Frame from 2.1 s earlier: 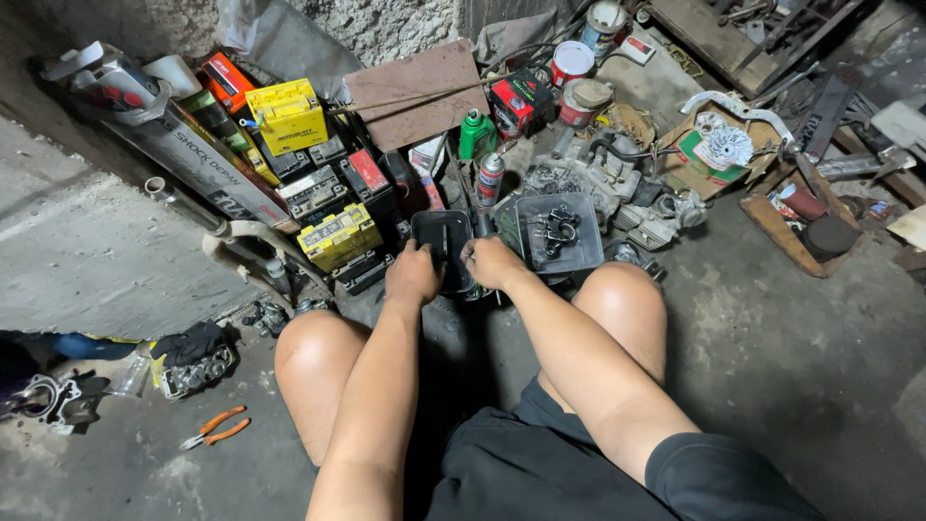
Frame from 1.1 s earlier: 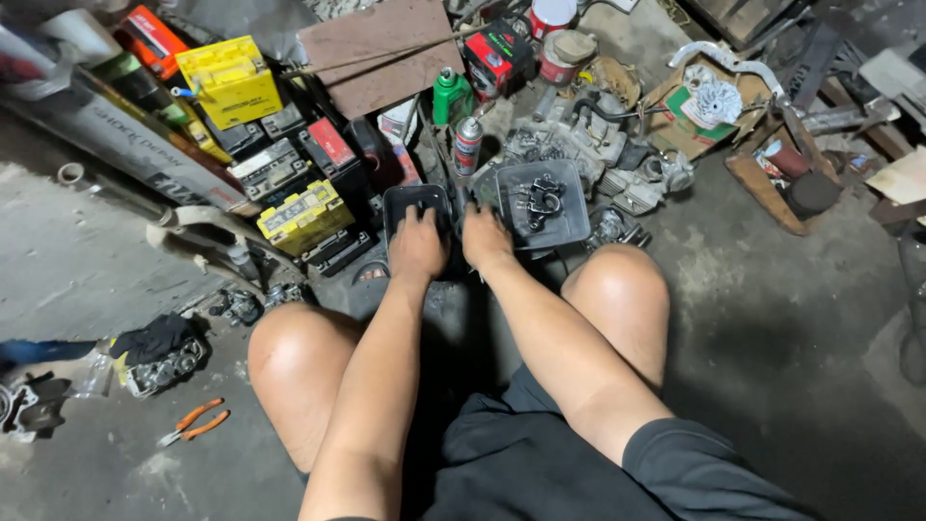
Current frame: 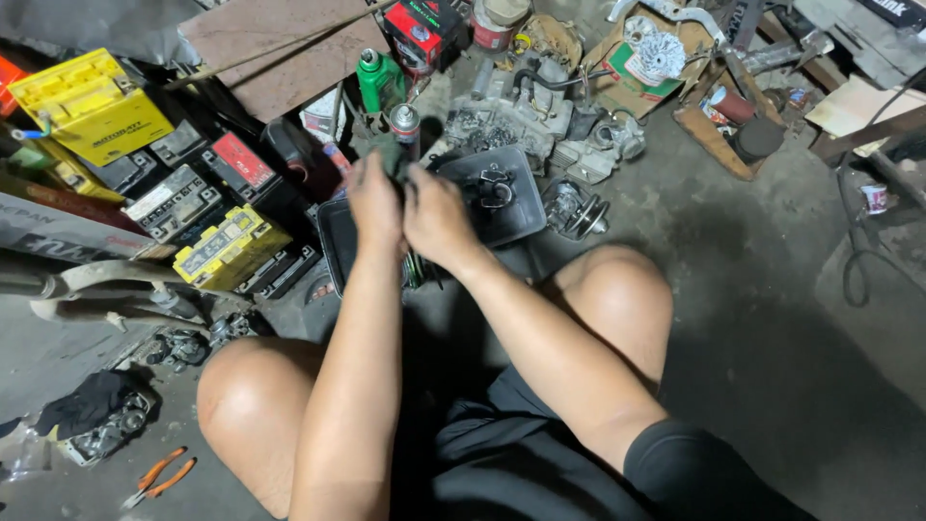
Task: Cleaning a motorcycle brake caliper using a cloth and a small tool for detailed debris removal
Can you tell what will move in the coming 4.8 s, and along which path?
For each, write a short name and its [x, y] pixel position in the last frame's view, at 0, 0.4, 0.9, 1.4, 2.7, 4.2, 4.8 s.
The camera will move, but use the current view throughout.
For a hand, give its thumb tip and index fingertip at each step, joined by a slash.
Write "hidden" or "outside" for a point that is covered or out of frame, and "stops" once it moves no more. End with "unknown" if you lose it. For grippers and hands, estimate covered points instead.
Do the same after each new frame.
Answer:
dark green cloth: [388, 156] [346, 167] [434, 201] [457, 226] [392, 195] [401, 225] [407, 194]
curved metal brake caliper bracket: [353, 239] [353, 239] [353, 239] [353, 239] [357, 229] [329, 221] [328, 232]
left hand: [383, 158]/[396, 152] [343, 158]/[339, 165] [434, 202]/[415, 171] [459, 230]/[454, 206] [363, 238]/[352, 247] [329, 223]/[333, 228] [316, 221]/[328, 224]
right hand: [408, 189]/[404, 173] [430, 175]/[443, 143] [476, 200]/[514, 175] [488, 207]/[518, 172] [406, 199]/[418, 161] [417, 204]/[413, 190] [400, 234]/[400, 218]

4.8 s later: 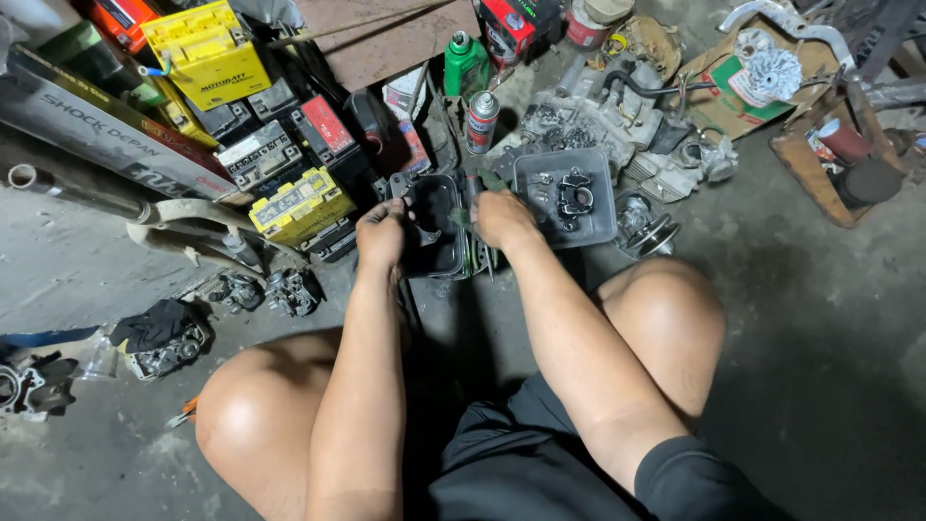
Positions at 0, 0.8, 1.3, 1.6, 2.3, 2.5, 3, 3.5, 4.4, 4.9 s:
dark green cloth: [489, 188] [495, 184] [495, 184] [495, 184] [495, 175] [492, 169] [463, 220] stops
curved metal brake caliper bracket: [409, 214] [414, 221] [411, 214] [409, 208] [415, 202] [410, 202] [412, 204] [409, 206] [417, 183] [428, 184]
left hand: [396, 201]/[406, 205] [402, 203]/[421, 205] [390, 199]/[410, 202] [390, 198]/[409, 201] [395, 190]/[411, 188] [391, 191]/[409, 191] [403, 189]/[421, 197] [399, 192]/[416, 197] [405, 185]/[414, 187] [389, 172]/[395, 177]
right hand: [474, 227]/[475, 211] [511, 201]/[514, 172] [509, 206]/[503, 213] [503, 207]/[502, 211] [489, 191]/[491, 185] [487, 185]/[489, 174] [466, 184]/[459, 166] [470, 180]/[470, 161] [447, 167]/[453, 154] [450, 176]/[449, 174]

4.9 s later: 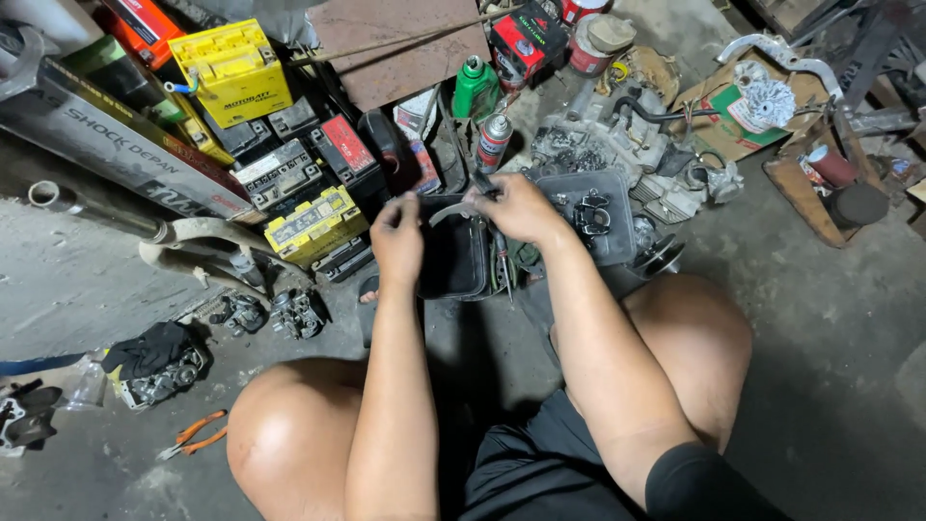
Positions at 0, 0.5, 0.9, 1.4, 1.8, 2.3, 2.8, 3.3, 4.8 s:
curved metal brake caliper bracket: [454, 210] [431, 186] [429, 198] [419, 201] [411, 202] [406, 207] [406, 209] [420, 195] [432, 175]
small cleaning brush: [485, 185] [481, 181] [470, 204] [488, 211] [466, 220] [460, 223] [459, 222] [462, 201] [455, 188]
left hand: [412, 197]/[417, 202] [397, 186]/[392, 185] [392, 189]/[393, 175] [369, 195]/[386, 183] [356, 202]/[374, 187] [355, 202]/[372, 195] [363, 201]/[376, 196] [372, 185]/[384, 174] [389, 164]/[387, 139]
right hand: [474, 203]/[472, 200] [464, 197]/[464, 195] [452, 228]/[451, 220] [483, 218]/[489, 213] [479, 228]/[476, 220] [475, 229]/[467, 220] [474, 224]/[469, 218] [483, 203]/[477, 205] [476, 193]/[472, 194]

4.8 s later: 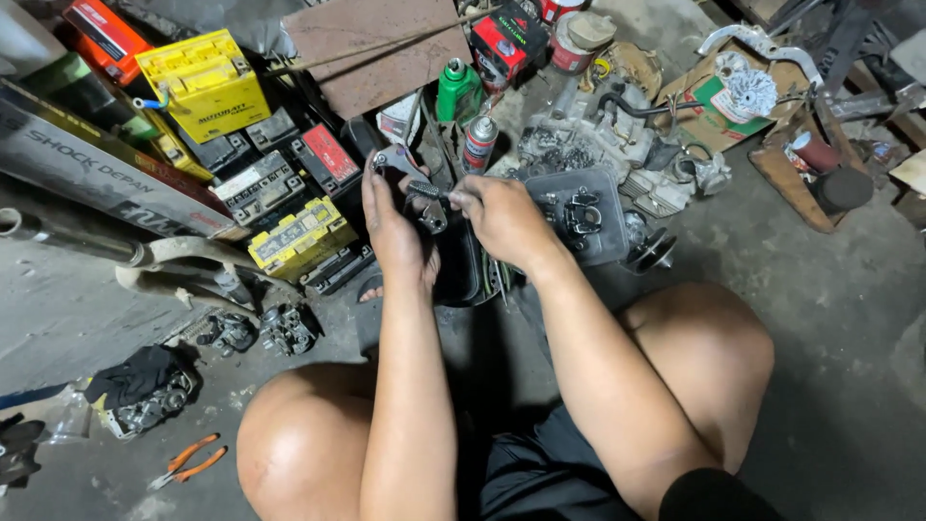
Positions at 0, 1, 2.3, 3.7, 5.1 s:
curved metal brake caliper bracket: [414, 181] [411, 183] [431, 190] [432, 198] [437, 203]
small cleaning brush: [437, 192] [448, 205] [451, 182] [467, 181] [454, 174]
left hand: [370, 172]/[366, 148] [364, 176]/[370, 158] [394, 168]/[412, 153] [415, 181]/[409, 161] [414, 185]/[413, 169]
right hand: [459, 196]/[455, 198] [469, 207]/[458, 212] [465, 181]/[458, 184] [478, 176]/[468, 183] [467, 170]/[458, 176]

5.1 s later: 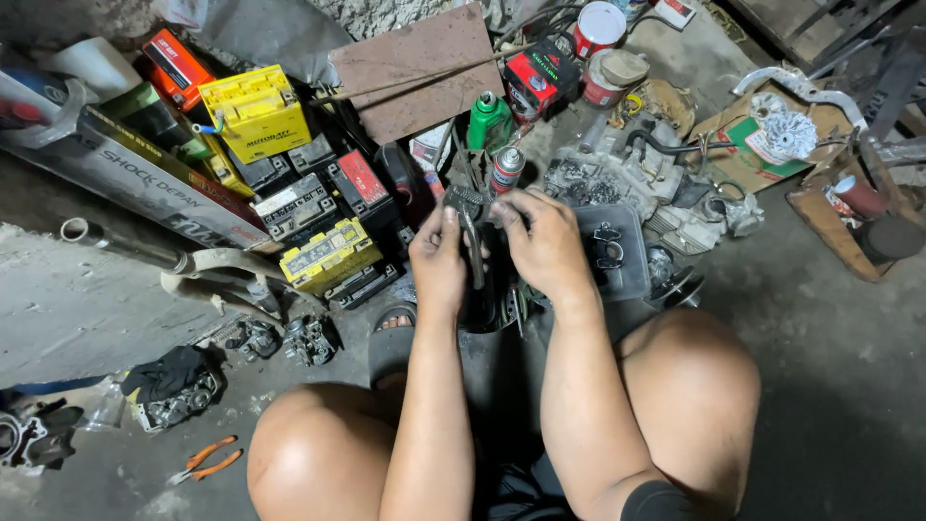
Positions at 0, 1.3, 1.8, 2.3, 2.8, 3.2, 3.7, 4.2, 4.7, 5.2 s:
curved metal brake caliper bracket: [469, 232] [443, 243] [445, 243] [451, 244] [452, 246] [442, 245] [435, 253] [416, 244] [409, 247] [404, 254]
small cleaning brush: [486, 208] [460, 221] [469, 248] [473, 255] [476, 261] [488, 269] [489, 262] [483, 268] [466, 252] [459, 265]
left hand: [447, 214]/[447, 197] [422, 219]/[453, 202] [390, 222]/[472, 195] [389, 226]/[480, 204] [397, 219]/[483, 204] [423, 214]/[469, 196] [410, 217]/[455, 196] [374, 221]/[414, 187] [367, 235]/[397, 194] [348, 247]/[381, 196]
right hand: [498, 205]/[489, 210] [482, 225]/[471, 237] [494, 247]/[483, 264] [498, 253]/[488, 266] [499, 256]/[492, 258] [515, 268]/[511, 273] [514, 266]/[509, 273] [507, 267]/[500, 271] [487, 253]/[479, 253] [486, 265]/[476, 277]

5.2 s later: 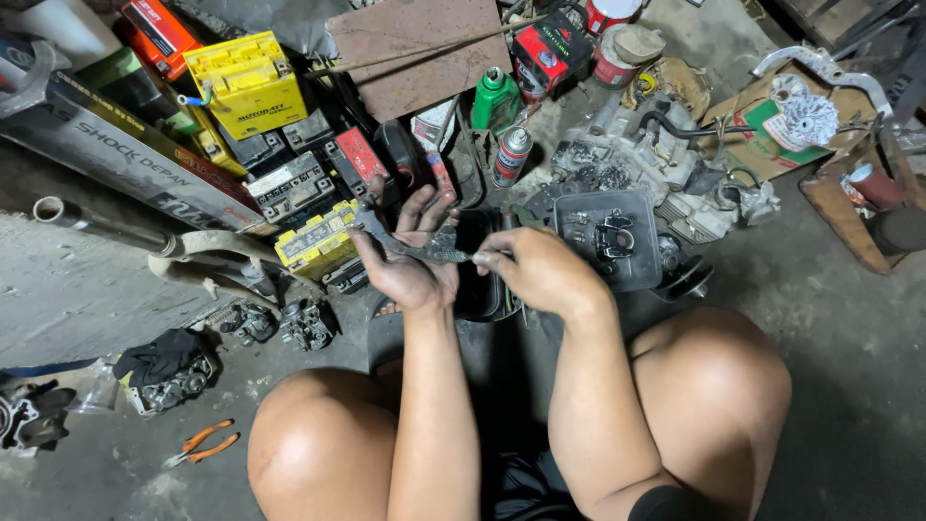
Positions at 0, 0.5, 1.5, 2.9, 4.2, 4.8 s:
curved metal brake caliper bracket: [401, 243] [398, 246] [407, 243] [393, 238] [454, 230] [455, 232]
small cleaning brush: [459, 256] [461, 251] [456, 259] [471, 257] [479, 204] [501, 198]
left hand: [342, 235]/[377, 181] [339, 234]/[369, 181] [354, 231]/[388, 181] [361, 232]/[375, 169] [423, 202]/[456, 186] [436, 206]/[450, 191]
right hand: [487, 258]/[477, 270] [487, 255]/[482, 260] [482, 262]/[472, 274] [475, 265]/[475, 264] [496, 215]/[487, 210] [529, 208]/[518, 203]

